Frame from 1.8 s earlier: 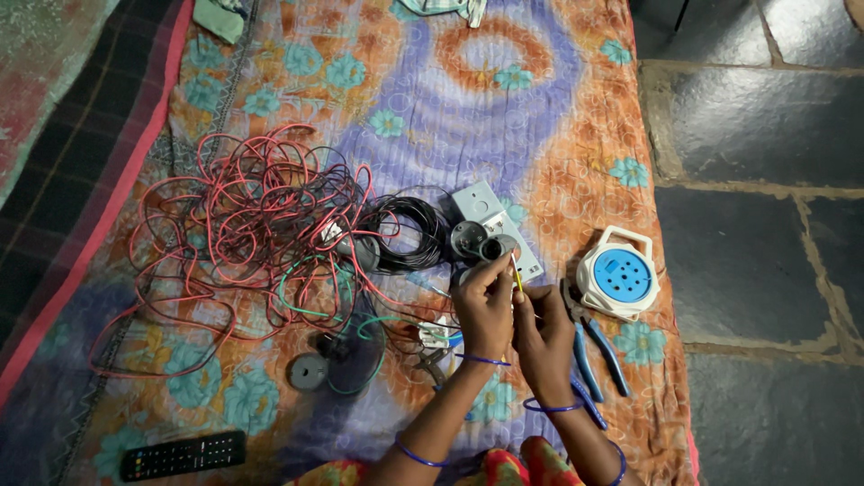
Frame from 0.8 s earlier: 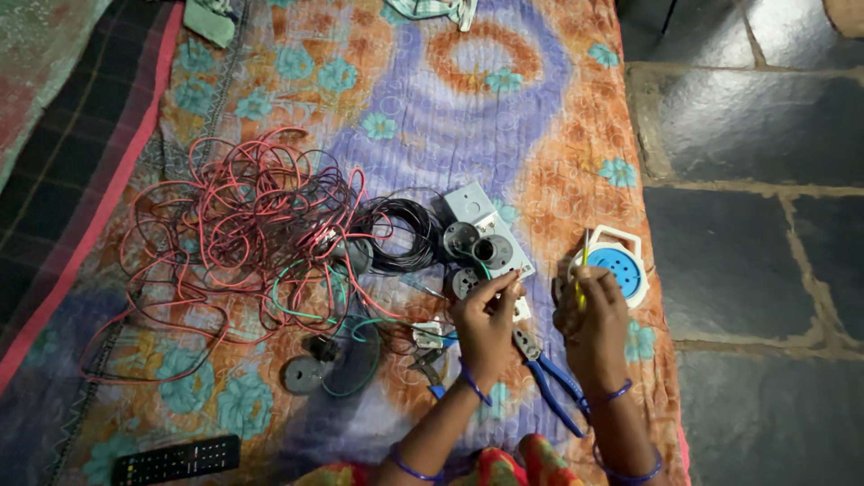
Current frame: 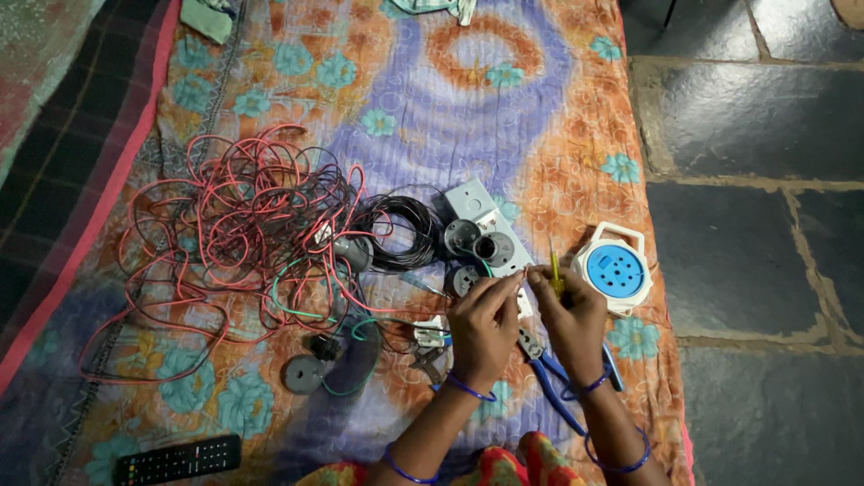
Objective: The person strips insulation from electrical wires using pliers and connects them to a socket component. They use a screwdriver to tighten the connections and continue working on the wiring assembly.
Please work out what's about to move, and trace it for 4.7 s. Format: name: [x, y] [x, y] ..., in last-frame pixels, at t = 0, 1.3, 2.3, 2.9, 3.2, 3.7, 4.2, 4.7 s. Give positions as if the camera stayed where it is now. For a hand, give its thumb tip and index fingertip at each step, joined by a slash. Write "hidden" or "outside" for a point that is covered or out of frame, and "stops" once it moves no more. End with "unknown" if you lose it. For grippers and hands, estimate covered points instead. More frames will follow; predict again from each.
yellow screwdriver: [555, 271] [565, 263] [565, 264] [576, 262] [592, 258] [593, 259] [586, 261] [576, 273]
left hand: [509, 288]/[518, 270] [521, 280]/[519, 270] [521, 273]/[520, 264] [529, 275]/[524, 269] [521, 285]/[529, 256] [520, 290]/[515, 242] [515, 287]/[518, 255] [490, 265]/[495, 259]
right hand: [535, 276]/[530, 272] [537, 266]/[537, 269] [532, 270]/[529, 269] [545, 269]/[538, 271] [558, 268]/[551, 276] [558, 271]/[549, 270] [525, 281]/[546, 266] [541, 282]/[556, 278]

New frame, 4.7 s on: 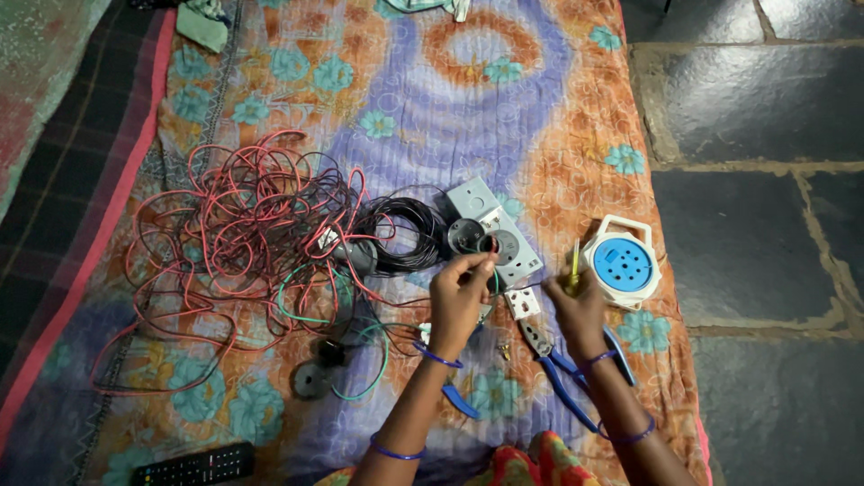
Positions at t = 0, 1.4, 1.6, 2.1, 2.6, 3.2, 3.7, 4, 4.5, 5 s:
yellow screwdriver: [574, 273] [535, 313] stops
blue-handled wire stripper: [454, 396] [447, 386] [446, 389] [449, 376] [528, 332] [518, 316] stops
long red wire: [412, 301] [395, 312] [392, 310] [392, 306] [395, 305] [398, 306] stops
left hand: [491, 264]/[496, 258] [479, 278]/[477, 273] [480, 281]/[477, 276] [481, 281]/[480, 278] [485, 281]/[482, 278] [491, 283]/[489, 278] [493, 286]/[491, 279] [491, 285]/[491, 278] [491, 284]/[491, 278] [493, 283]/[493, 288]
right hand: [545, 279]/[560, 274] [452, 403]/[448, 347] [456, 410]/[447, 347] [449, 385]/[455, 353] [528, 358]/[525, 315] [524, 334]/[527, 286] [525, 332]/[527, 287] [524, 333]/[528, 288] [526, 332]/[529, 295] [527, 326]/[530, 294]

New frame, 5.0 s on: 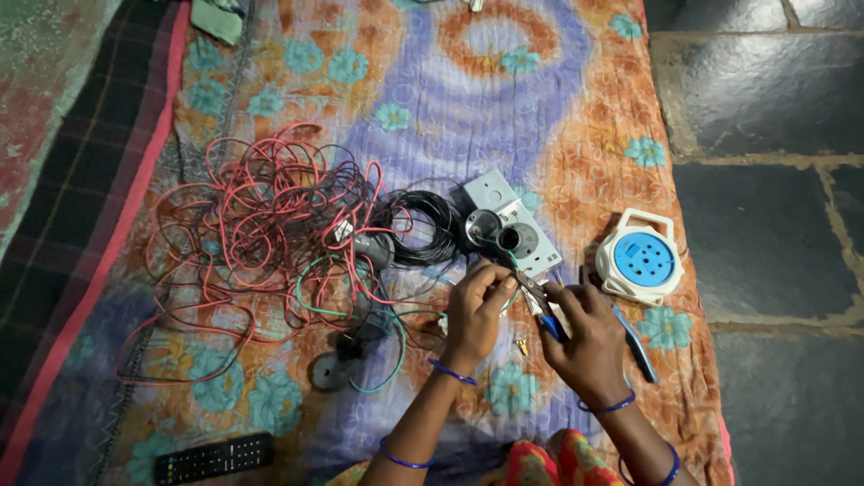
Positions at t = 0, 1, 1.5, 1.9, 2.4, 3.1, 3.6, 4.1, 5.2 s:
blue-handled wire stripper: [545, 311] [563, 289] [543, 307] [554, 304] [528, 336] [544, 301] [539, 293] stops
long red wire: [421, 300] [466, 283] [462, 270] [456, 268] [451, 261] [431, 229] [437, 232] stops
left hand: [512, 280]/[512, 284] [530, 280]/[531, 277] [506, 263]/[513, 263] [501, 262]/[501, 271] [493, 259]/[494, 272] [464, 236]/[468, 248] [477, 239]/[478, 255] [481, 241]/[485, 257] [480, 233]/[489, 250]
right hand: [546, 323]/[550, 291] [559, 306]/[566, 269] [548, 331]/[532, 307] [550, 321]/[566, 288] [550, 347]/[505, 335] [544, 331]/[547, 275] [538, 322]/[535, 264] [545, 317]/[535, 269] [545, 318]/[535, 278]

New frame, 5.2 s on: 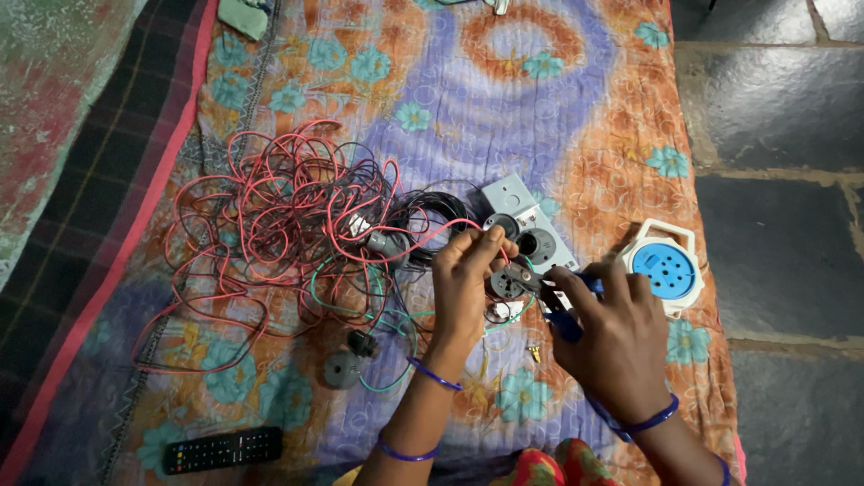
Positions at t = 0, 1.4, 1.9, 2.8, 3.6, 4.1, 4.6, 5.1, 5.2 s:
blue-handled wire stripper: [553, 296] [565, 282] [566, 280] [567, 278] [564, 280] [565, 282] [562, 281] [569, 286] [566, 286]
left hand: [497, 230]/[506, 248] [494, 228]/[502, 233] [504, 234]/[510, 238] [494, 229]/[503, 238] [498, 227]/[503, 238] [503, 227]/[507, 240] [513, 239]/[513, 250] stops
right hand: [561, 319]/[553, 278] [559, 318]/[567, 255] [564, 314]/[569, 255] [575, 299]/[572, 258] [587, 285]/[572, 256] [584, 292]/[571, 257] [583, 290]/[561, 251] [582, 298]/[571, 258] [584, 297]/[567, 259]

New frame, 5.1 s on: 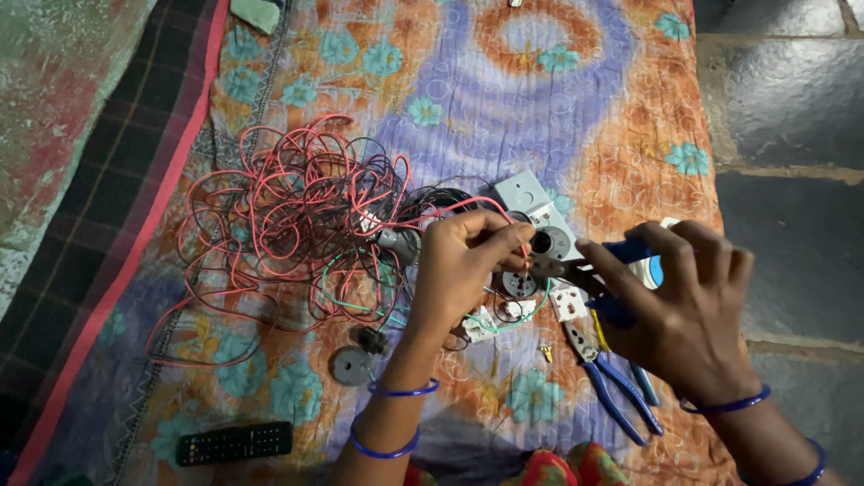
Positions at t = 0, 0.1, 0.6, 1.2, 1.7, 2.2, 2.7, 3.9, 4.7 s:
blue-handled wire stripper: [583, 277] [580, 277] [582, 274] [576, 270] [578, 271] [570, 270] [570, 281] [572, 262] [576, 264]
long red wire: [474, 200] [473, 200] [475, 201] [474, 200] [477, 202] [475, 203] [444, 198] [467, 212] [471, 223]
left hand: [522, 230]/[526, 237] [523, 231]/[527, 237] [526, 229]/[527, 240] [525, 226]/[528, 238] [527, 224]/[527, 240] [528, 226]/[526, 242] [488, 207]/[497, 216] [510, 223]/[518, 226] [529, 238]/[524, 243]
right hand: [596, 289]/[586, 248] [598, 289]/[581, 249] [599, 285]/[580, 251] [608, 279]/[581, 252] [600, 278]/[578, 245] [606, 283]/[575, 248] [595, 293]/[573, 260] [582, 299]/[573, 233] [582, 297]/[578, 243]

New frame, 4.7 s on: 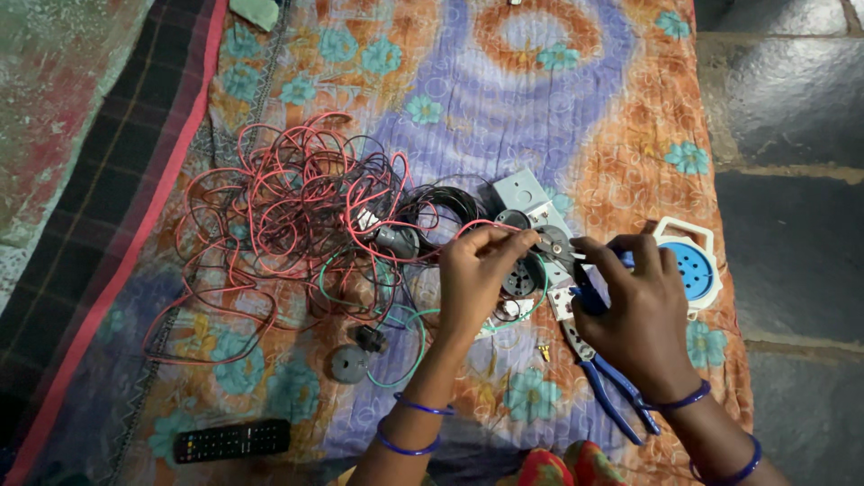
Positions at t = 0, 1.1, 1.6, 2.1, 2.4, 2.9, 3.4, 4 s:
left hand: [531, 239]/[527, 244] [513, 236]/[519, 237] [521, 240]/[522, 240] [521, 242]/[522, 239] [513, 236]/[522, 237] [496, 226]/[507, 227] [510, 239]/[519, 239] [510, 241]/[519, 239]

